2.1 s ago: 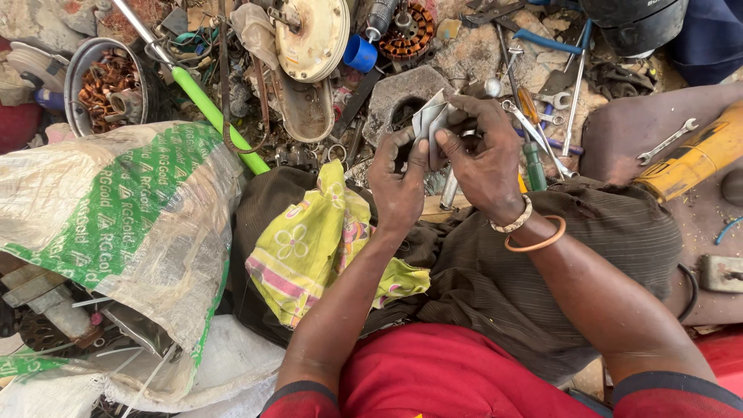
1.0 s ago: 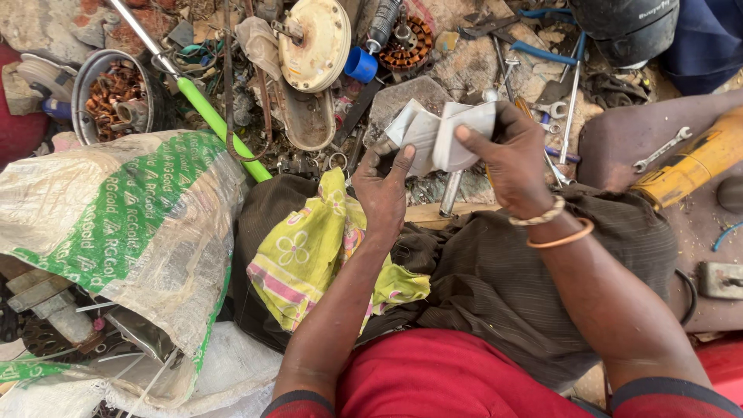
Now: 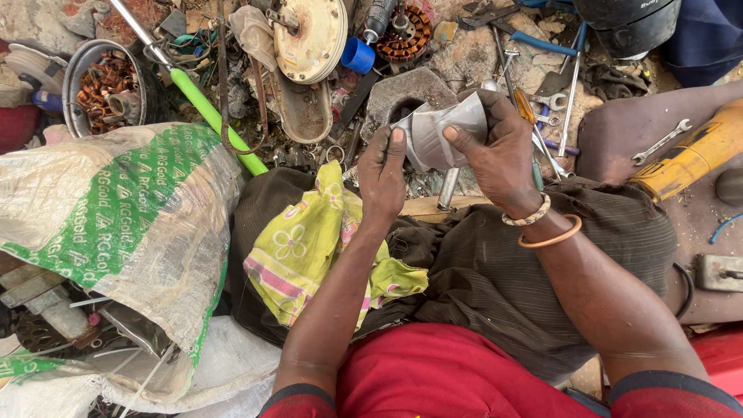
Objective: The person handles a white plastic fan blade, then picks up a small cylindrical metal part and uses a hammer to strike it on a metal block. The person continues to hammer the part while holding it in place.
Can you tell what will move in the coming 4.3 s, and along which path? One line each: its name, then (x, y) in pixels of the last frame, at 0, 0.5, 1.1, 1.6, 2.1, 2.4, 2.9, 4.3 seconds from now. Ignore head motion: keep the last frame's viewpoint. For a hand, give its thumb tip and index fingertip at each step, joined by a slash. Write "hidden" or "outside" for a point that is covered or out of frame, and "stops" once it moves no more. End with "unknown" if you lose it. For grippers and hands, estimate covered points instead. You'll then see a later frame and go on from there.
folded grey-white fan blade piece: (441, 135) (437, 135) (438, 125) (426, 128) (423, 143) (425, 149) (429, 137) (435, 167)
left hand: (399, 132)/(412, 131) (415, 139)/(415, 131) (424, 140)/(423, 134) (419, 141)/(416, 131) (422, 145)/(413, 137) (436, 161)/(418, 146) (424, 141)/(412, 136) (426, 170)/(434, 145)
right hand: (446, 133)/(462, 98) (443, 137)/(458, 100) (439, 130)/(450, 105) (432, 139)/(430, 123) (419, 163)/(428, 148) (424, 173)/(429, 159) (426, 151)/(430, 141) (446, 175)/(434, 151)

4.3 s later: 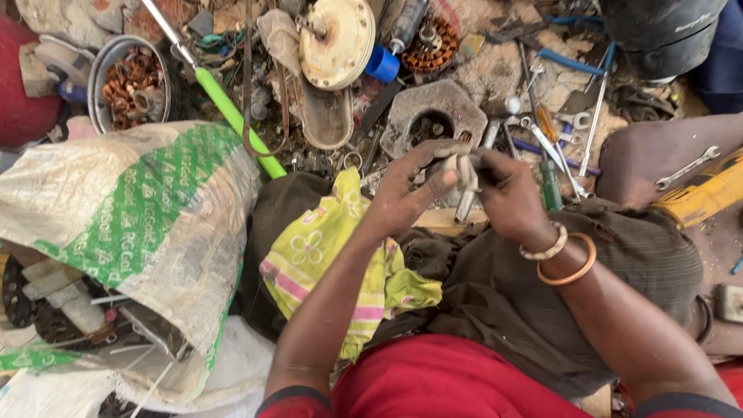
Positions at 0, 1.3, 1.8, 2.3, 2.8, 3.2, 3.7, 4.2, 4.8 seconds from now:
folded grey-white fan blade piece: (460, 172) (433, 181) (439, 188) outside hidden hidden hidden hidden hidden
left hand: (454, 174)/(461, 149) (418, 199)/(413, 173) (366, 235)/(359, 222) (335, 233)/(341, 245) (339, 237)/(347, 245) (353, 249)/(352, 248) (416, 233)/(413, 219) (420, 208)/(420, 195) (417, 201)/(411, 194)
right hand: (469, 181)/(458, 156) (437, 189)/(431, 174) (441, 194)/(450, 174) (139, 27)/outside (428, 165)/(439, 153) (579, 228)/(595, 222) (371, 363)/(342, 353) (346, 400)/(315, 393) (374, 348)/(324, 341)

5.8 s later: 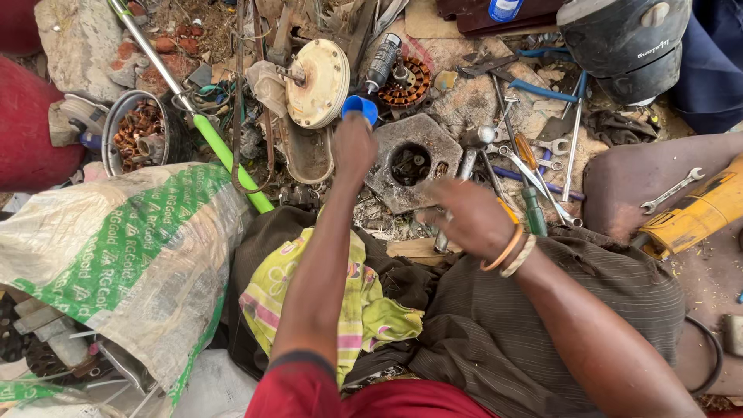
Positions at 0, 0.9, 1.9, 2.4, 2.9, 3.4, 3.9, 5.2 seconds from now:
blue plastic cap: (359, 110) (457, 190) (555, 120) (612, 80) (433, 223) hidden hidden hidden
small grey-black aerosol can: (382, 62) (382, 62) (382, 62) (382, 62) (382, 62) (382, 62) (382, 62) (320, 170)
left hand: (371, 131)/(365, 128) (314, 185)/(318, 179) (322, 189)/(327, 183) (326, 190)/(328, 182) (324, 190)/(322, 180) (323, 192)/(319, 183) (325, 187)/(319, 184) (324, 168)/(308, 159)
right hand: (421, 217)/(422, 184) (456, 197)/(467, 162) (468, 130)/(481, 100) (523, 144)/(559, 107) (446, 246)/(437, 205) (265, 193)/(223, 122) (468, 272)/(442, 224) (454, 237)/(455, 203)

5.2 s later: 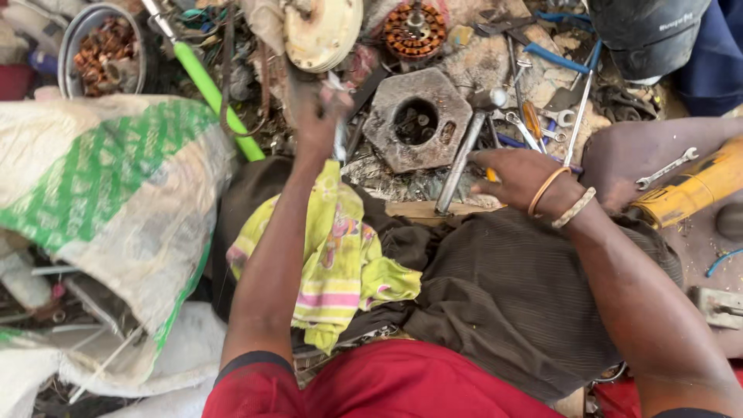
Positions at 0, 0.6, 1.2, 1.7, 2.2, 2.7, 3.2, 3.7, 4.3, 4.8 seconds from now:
small grey-black aerosol can: (336, 104) (364, 132) (365, 134) (370, 134) (367, 132) (370, 134) (372, 140) (376, 140) stops
metal-handled hammer: (468, 144) (468, 138) (503, 71) (415, 122) (411, 129) (447, 111) (444, 91) (423, 115) (424, 122) (454, 101)
left hand: (341, 102)/(322, 91) (361, 151)/(356, 128) (353, 148)/(351, 132) (356, 139)/(355, 130) (356, 143)/(355, 130) (359, 148)/(356, 131) (378, 161)/(357, 133) (381, 161)/(369, 156) (385, 157)/(377, 163) (383, 167)/(373, 141)
right hand: (473, 188)/(476, 154) (452, 165)/(474, 149) (494, 108)/(501, 100) (431, 157)/(444, 147) (422, 157)/(433, 147) (436, 145)/(444, 133) (441, 138)/(458, 129) (441, 145)/(454, 143) (433, 149)/(448, 140) (448, 141)/(460, 140)

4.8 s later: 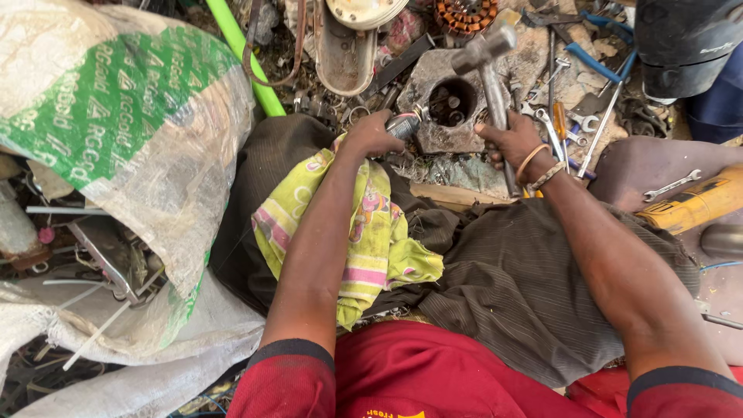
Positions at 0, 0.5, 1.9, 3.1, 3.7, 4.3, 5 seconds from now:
small grey-black aerosol can: (401, 125) (403, 119) (418, 93) (408, 96) (437, 101) outside hidden
metal-handled hammer: (493, 93) (485, 123) hidden (448, 114) (492, 117) (544, 77) (544, 77)
left hand: (400, 151)/(389, 123) (406, 147)/(399, 111) (421, 117)/(404, 88) (409, 120)/(389, 93) (421, 127)/(405, 88) (299, 51)/(284, 63) (348, 71)/(340, 77)
right hand: (475, 133)/(485, 134) (471, 136)/(497, 124) (404, 153)/(409, 132) (471, 151)/(479, 139) (482, 103)/(508, 81) (378, 2)/outside (504, 176)/(507, 152)

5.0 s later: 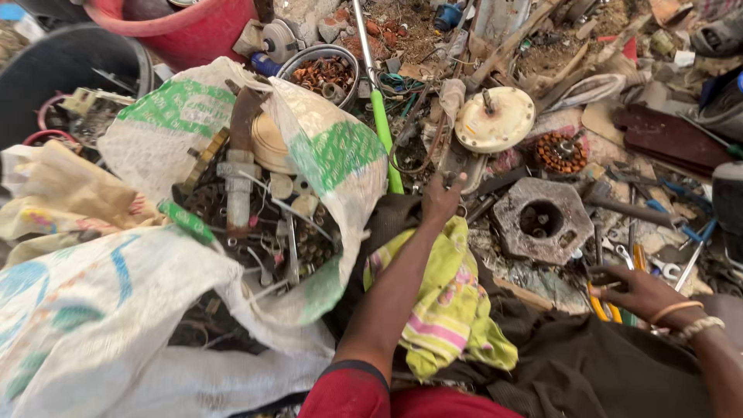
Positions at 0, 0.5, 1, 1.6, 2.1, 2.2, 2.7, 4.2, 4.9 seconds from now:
metal-handled hammer: (621, 207) (621, 207) (621, 207) (621, 207) (621, 207) (621, 207) (634, 224) (623, 236) (608, 293)
blue cylindrical motor part: (447, 16) (447, 16) (447, 16) hidden hidden hidden hidden hidden (513, 243)
left hand: (463, 179)/(452, 182) (461, 187)/(449, 185) (466, 192)/(453, 189) (434, 215)/(418, 208) (466, 233)/(452, 220) (482, 230)/(467, 216) (553, 215)/(537, 206) (449, 40)/(432, 41) (488, 215)/(486, 216)
right hand: (589, 296)/(590, 276) (632, 255)/(647, 238) outside outside outside (737, 252)/outside (665, 256)/(664, 233) (634, 259)/(630, 255) (606, 311)/(602, 297)

